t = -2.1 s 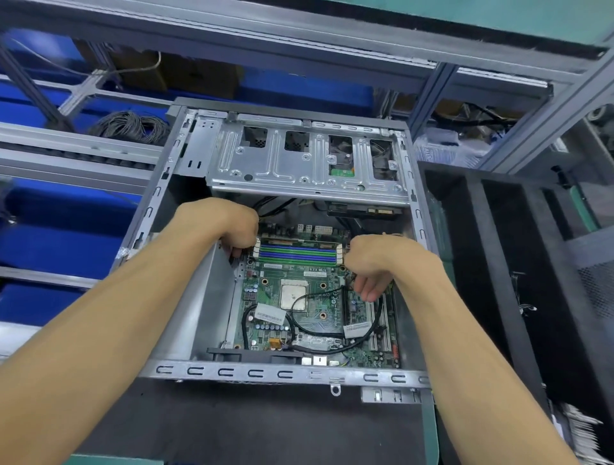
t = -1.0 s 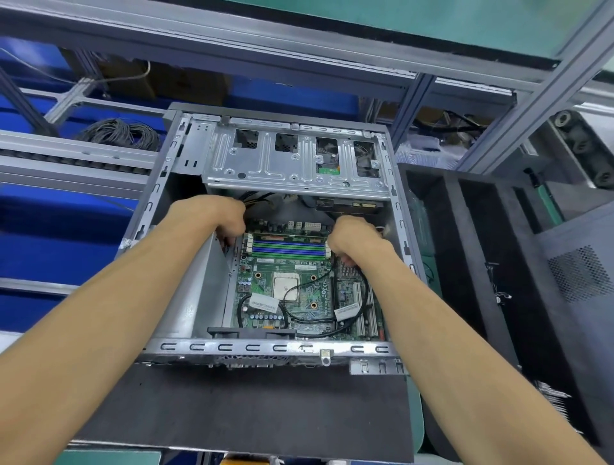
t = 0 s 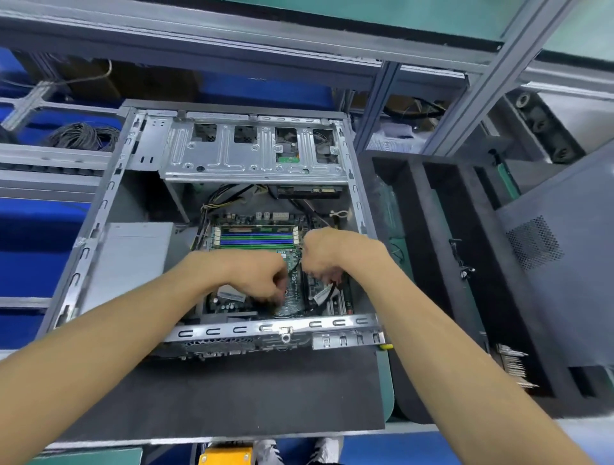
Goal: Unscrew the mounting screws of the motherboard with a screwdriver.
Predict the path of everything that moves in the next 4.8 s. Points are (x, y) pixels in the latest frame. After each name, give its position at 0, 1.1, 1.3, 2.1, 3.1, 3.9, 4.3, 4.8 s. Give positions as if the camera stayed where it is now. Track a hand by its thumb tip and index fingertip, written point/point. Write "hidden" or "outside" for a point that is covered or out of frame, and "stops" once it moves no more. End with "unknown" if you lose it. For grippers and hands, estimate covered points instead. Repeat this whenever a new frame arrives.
yellow and black screwdriver: (386, 347) (403, 306) (465, 221) (203, 210) (202, 211) (199, 210) stops
left hand: (284, 301)/(280, 299) (379, 249)/(407, 261) (321, 233)/(350, 239) (179, 215)/(191, 223) (176, 214)/(190, 226) stops
right hand: (310, 263)/(310, 271) (384, 302)/(397, 309) (441, 215)/(436, 219) (198, 202)/(213, 196) (200, 202)/(213, 197) (199, 203)/(211, 197) (201, 201)/(212, 198) (196, 205)/(206, 201)

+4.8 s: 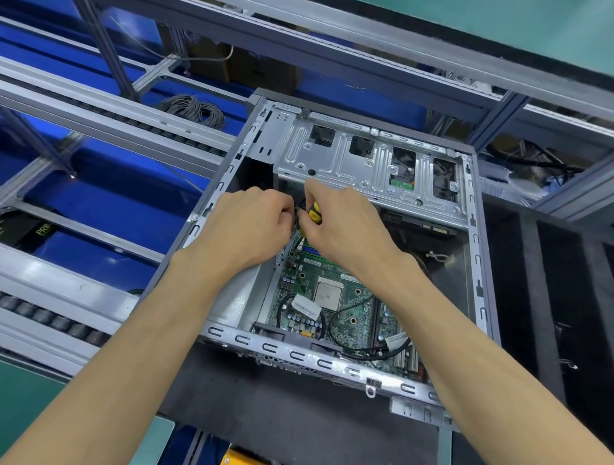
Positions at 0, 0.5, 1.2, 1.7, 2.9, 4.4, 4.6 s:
yellow and black screwdriver: (312, 217) (304, 216) (300, 207) (309, 213) (295, 203) (276, 225) (290, 228)
left hand: (279, 212)/(283, 225) (279, 213)/(284, 226) (286, 194)/(284, 203) (323, 210)/(315, 208) (315, 210)/(295, 195) (248, 208)/(258, 184) (242, 203)/(255, 192)
right hand: (300, 209)/(310, 207) (304, 222)/(301, 213) (284, 214)/(294, 207) (294, 234)/(298, 226) (285, 229)/(301, 221) (285, 228)/(293, 225) (293, 221)/(313, 223)

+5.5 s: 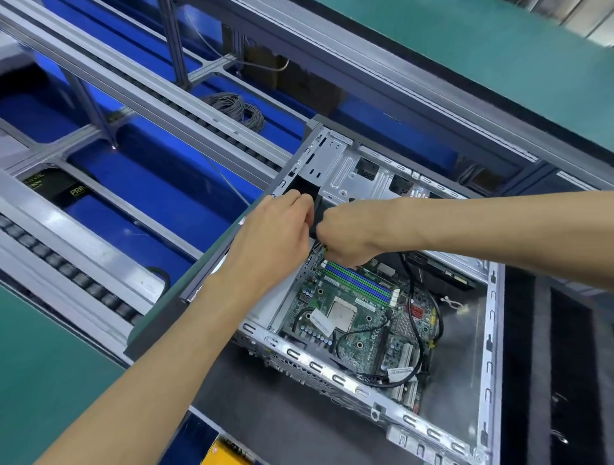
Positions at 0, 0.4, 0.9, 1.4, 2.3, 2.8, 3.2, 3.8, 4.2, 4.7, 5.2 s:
yellow and black screwdriver: (324, 248) (327, 248) (321, 242) (324, 236) (322, 255) (329, 255) (319, 249) (334, 255) (321, 255) (342, 256) (328, 250)
left hand: (293, 219)/(304, 223) (294, 220)/(303, 222) (293, 219)/(303, 223) (294, 217)/(304, 212) (327, 243)/(323, 233) (331, 246)/(320, 234) (320, 241)/(309, 229) (338, 248)/(329, 240) (324, 244)/(330, 234) (350, 253)/(355, 237) (368, 243)/(349, 229)
right hand: (335, 241)/(343, 247) (327, 235)/(334, 242) (329, 234)/(337, 236) (320, 241)/(321, 224) (387, 228)/(376, 229) (373, 231)/(364, 233) (372, 224)/(362, 227) (373, 224)/(365, 228) (363, 242)/(354, 246) (332, 266)/(333, 267) (318, 255)/(327, 259)

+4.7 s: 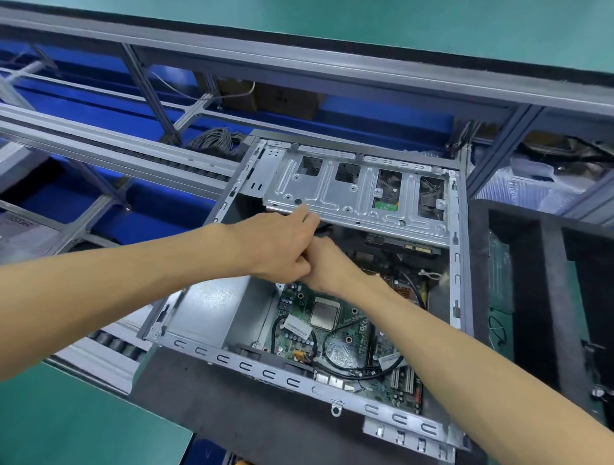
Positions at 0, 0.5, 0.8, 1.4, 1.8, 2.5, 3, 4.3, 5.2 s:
yellow and black screwdriver: (301, 257) (284, 255) (287, 253) (292, 248) (292, 238) (321, 210) (440, 165) (511, 209) (361, 277)
left hand: (305, 253)/(304, 236) (309, 240)/(293, 230) (304, 240)/(299, 221) (305, 240)/(299, 224) (310, 240)/(305, 218) (273, 198)/(285, 213) (378, 228)/(365, 245) (540, 207)/(513, 167) (368, 274)/(367, 272)
right hand: (299, 268)/(300, 269) (282, 262)/(294, 263) (286, 264)/(287, 266) (287, 263)/(290, 266) (286, 262)/(290, 264) (307, 232)/(306, 242) (406, 198)/(397, 207) (474, 241)/(475, 255) (421, 262)/(428, 223)

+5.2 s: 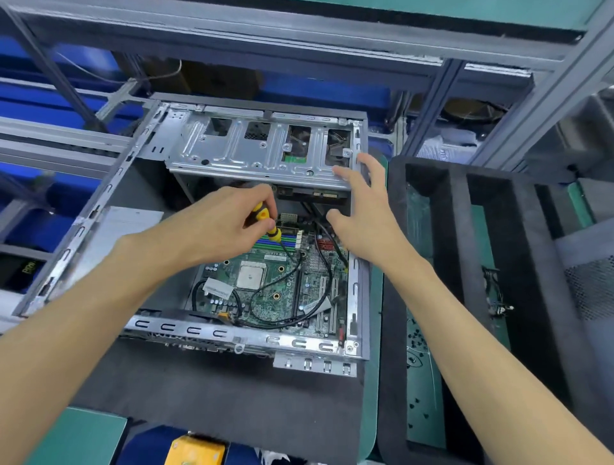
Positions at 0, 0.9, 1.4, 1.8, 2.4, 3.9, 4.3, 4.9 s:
yellow and black screwdriver: (269, 226) (291, 225) (289, 227) (289, 227) (306, 232) (308, 235) (302, 235) (310, 245)
left hand: (276, 222)/(274, 220) (297, 223)/(294, 216) (294, 225)/(294, 218) (295, 225)/(294, 218) (310, 224)/(309, 214) (312, 223)/(302, 218) (302, 229)/(290, 218) (310, 233)/(301, 231)
right hand: (330, 208)/(333, 170) (325, 206)/(334, 167) (326, 205)/(335, 168) (326, 206)/(333, 168) (323, 207)/(334, 167) (326, 207)/(335, 167) (327, 205)/(335, 168) (342, 193)/(334, 168)

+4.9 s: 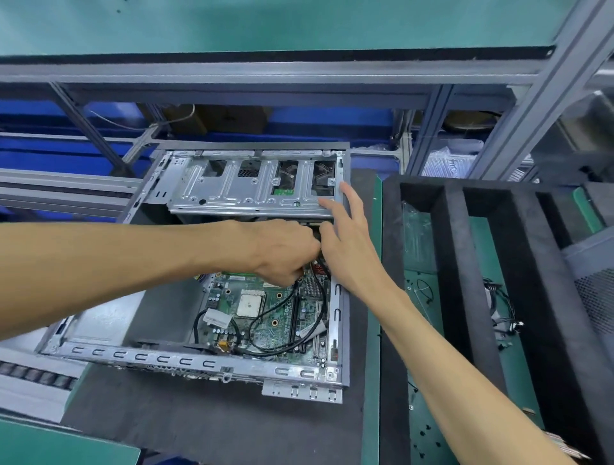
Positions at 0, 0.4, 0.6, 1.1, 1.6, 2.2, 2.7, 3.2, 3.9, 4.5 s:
yellow and black screwdriver: (298, 272) (291, 259) (281, 262) (282, 259) (286, 241) (284, 240) (279, 237) (291, 235) (295, 241) (293, 236)
black cable with white label: (300, 340) (300, 340) (300, 340) (300, 340) (300, 340) (300, 340) (300, 340) (300, 340) (302, 339) (229, 251)
left hand: (299, 261)/(288, 260) (290, 257)/(272, 252) (277, 256)/(280, 244) (269, 257)/(269, 252) (286, 252)/(273, 239) (283, 250)/(281, 235) (286, 234)/(264, 231) (291, 231)/(274, 232) (280, 320)/(270, 301) (198, 178)/(197, 183)
right hand: (325, 222)/(318, 198) (327, 221)/(319, 197) (326, 220)/(318, 198) (316, 228)/(317, 216) (281, 256)/(294, 246) (280, 250)/(294, 242) (276, 256)/(292, 245) (284, 245)/(290, 231) (279, 240)/(290, 231) (280, 240)/(290, 229)

